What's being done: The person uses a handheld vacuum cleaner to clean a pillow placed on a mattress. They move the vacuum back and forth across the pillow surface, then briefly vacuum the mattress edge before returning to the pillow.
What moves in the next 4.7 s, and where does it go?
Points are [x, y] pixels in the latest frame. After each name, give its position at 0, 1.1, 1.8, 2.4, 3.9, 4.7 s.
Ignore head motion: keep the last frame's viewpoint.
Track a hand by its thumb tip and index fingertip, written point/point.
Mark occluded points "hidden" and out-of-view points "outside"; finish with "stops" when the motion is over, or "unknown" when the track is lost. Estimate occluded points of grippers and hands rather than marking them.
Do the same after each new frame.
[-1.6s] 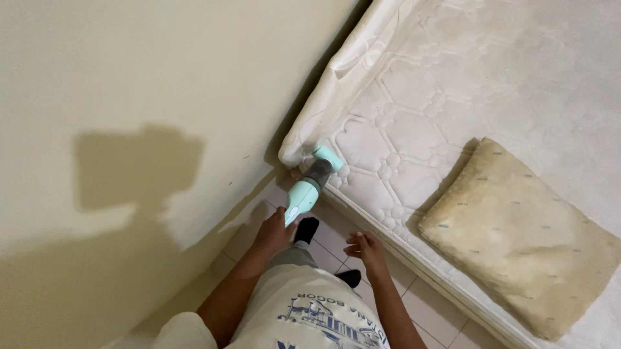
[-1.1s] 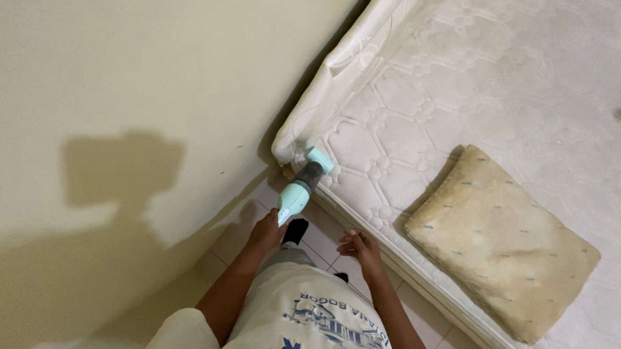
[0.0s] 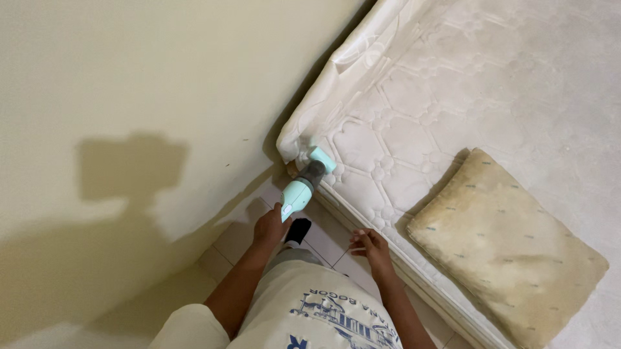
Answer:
mint green handheld vacuum cleaner: [304, 184] [319, 148] [338, 131] [340, 122] [361, 92] [349, 103]
left hand: [290, 218]/[280, 209] [300, 175]/[290, 156] [322, 159]/[311, 152] [325, 151]/[314, 144] [346, 114]/[333, 110] [334, 127]/[321, 122]
right hand: [362, 231]/[355, 233] [347, 202]/[341, 203] [381, 173]/[373, 175] [393, 151]/[385, 154] [402, 146]/[392, 149] [399, 148]/[390, 151]

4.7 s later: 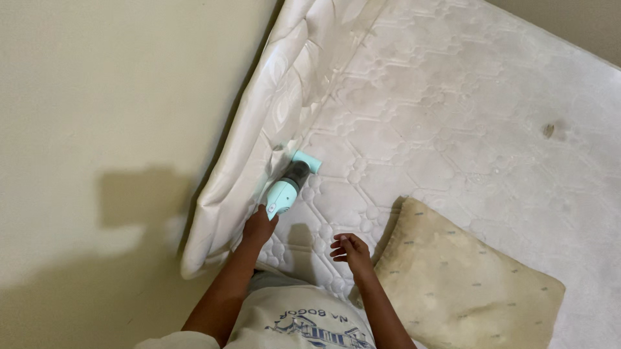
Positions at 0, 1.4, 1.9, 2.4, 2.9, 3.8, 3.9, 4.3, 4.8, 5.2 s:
mint green handheld vacuum cleaner: [288, 185] [263, 235] [246, 268] [242, 285] [241, 286] [251, 282] [253, 281] [256, 278] stops
left hand: [277, 216]/[264, 211] [249, 266]/[239, 256] [232, 306]/[220, 293] [229, 325]/[215, 313] [228, 327]/[216, 315] [239, 322]/[227, 313] [241, 322]/[228, 312] [244, 317]/[231, 306] stops
right hand: [343, 237]/[335, 239] [321, 287]/[314, 285] [302, 329]/[295, 325] [302, 339]/[295, 335] [301, 341]/[295, 338] [306, 340]/[300, 337] [309, 339]/[302, 337] [311, 339]/[305, 336] [314, 341]/[307, 339] [316, 337]/[309, 334]

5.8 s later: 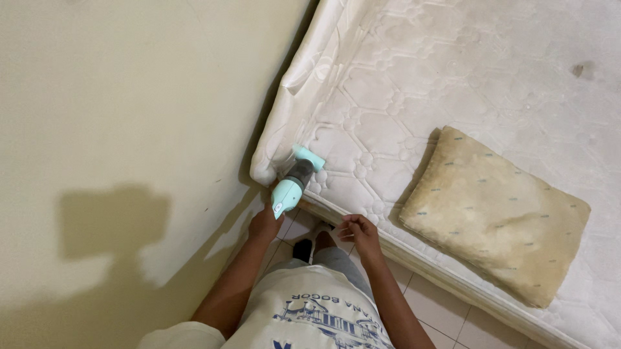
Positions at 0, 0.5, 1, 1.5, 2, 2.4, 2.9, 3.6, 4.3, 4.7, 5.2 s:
mint green handheld vacuum cleaner: [294, 182] [294, 176] [292, 172] [294, 170] [293, 165] [291, 159] [292, 156] [292, 147] [293, 146] [298, 148] [307, 149]
left hand: [283, 214]/[272, 208] [283, 208]/[271, 200] [280, 203]/[269, 198] [283, 200]/[272, 196] [282, 195]/[269, 176] [281, 189]/[270, 183] [282, 184]/[270, 178] [282, 177]/[269, 172] [285, 176]/[272, 173] [288, 179]/[275, 175] [298, 179]/[285, 177]
right hand: [351, 223]/[344, 219] [352, 218]/[345, 215] [347, 214]/[340, 211] [350, 208]/[342, 206] [349, 200]/[341, 198] [345, 192]/[338, 191] [334, 175]/[330, 172] [330, 173]/[324, 171] [330, 177]/[324, 176] [331, 180]/[324, 177] [344, 176]/[337, 175]

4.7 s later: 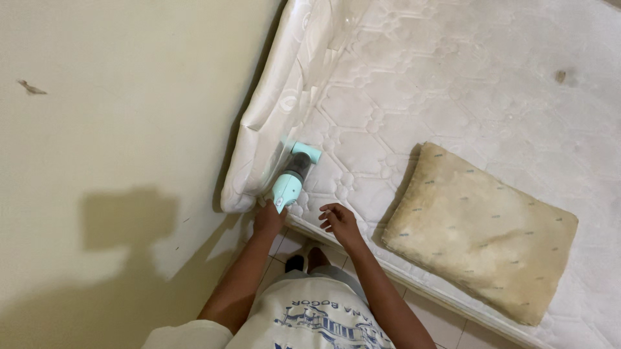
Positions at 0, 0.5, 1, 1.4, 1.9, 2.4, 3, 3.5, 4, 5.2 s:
mint green handheld vacuum cleaner: [293, 176] [303, 176] [298, 164] [287, 150] [290, 149] [298, 150] [311, 136] [311, 109] [303, 119] [303, 132]
left hand: [286, 210]/[272, 206] [296, 209]/[283, 207] [291, 196]/[278, 194] [282, 181]/[268, 177] [287, 180]/[274, 178] [294, 181]/[280, 176] [307, 165]/[294, 165] [308, 136]/[293, 136] [300, 145]/[284, 142] [294, 160]/[280, 156]
right hand: [328, 213]/[322, 210] [342, 207]/[335, 206] [338, 182]/[330, 182] [325, 158]/[318, 159] [322, 161]/[315, 163] [332, 173]/[325, 173] [344, 176]/[337, 175] [334, 159]/[327, 159] [331, 156]/[325, 154] [327, 163]/[321, 161]

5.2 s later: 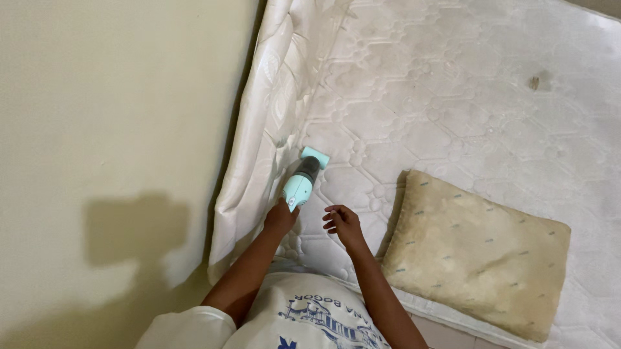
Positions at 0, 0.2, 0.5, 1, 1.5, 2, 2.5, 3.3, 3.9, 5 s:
mint green handheld vacuum cleaner: [304, 177] [308, 177] [309, 167] [316, 148] [314, 172] [312, 191] [301, 207] [284, 246] [296, 276] [289, 265]
left hand: [299, 207]/[284, 204] [302, 205]/[286, 198] [303, 195]/[288, 190] [311, 175]/[296, 172] [310, 202]/[295, 200] [308, 221]/[294, 220] [294, 238]/[281, 234] [279, 283]/[267, 272] [289, 314]/[277, 297] [278, 305]/[264, 293]
right hand: [334, 212]/[327, 211] [339, 218]/[331, 216] [336, 219]/[329, 216] [339, 210]/[332, 207] [343, 221]/[335, 219] [340, 230]/[332, 228] [321, 251]/[313, 248] [306, 293]/[300, 289] [325, 319]/[317, 314] [315, 304]/[309, 301]

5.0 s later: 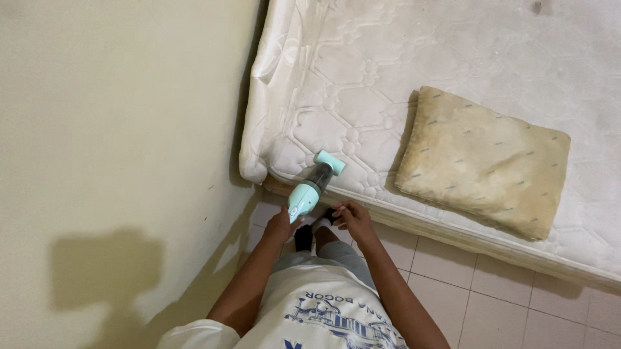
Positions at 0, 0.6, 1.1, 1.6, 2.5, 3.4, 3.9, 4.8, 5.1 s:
mint green handheld vacuum cleaner: [311, 186] [327, 160] [329, 147] [337, 122] [349, 101] [368, 93] [368, 100] [344, 143] [339, 160]
left hand: [303, 220]/[288, 212] [319, 192]/[305, 185] [318, 178]/[305, 172] [328, 149]/[314, 145] [342, 126]/[329, 123] [361, 118]/[346, 114] [357, 123]/[342, 119] [331, 169]/[317, 162] [325, 187]/[310, 176]
right hand: [342, 208]/[336, 207] [353, 195]/[346, 192] [364, 173]/[355, 171] [366, 159]/[360, 159] [381, 158]/[374, 157] [385, 161]/[378, 160] [384, 160]/[378, 157] [375, 205]/[369, 201] [370, 225]/[362, 222]

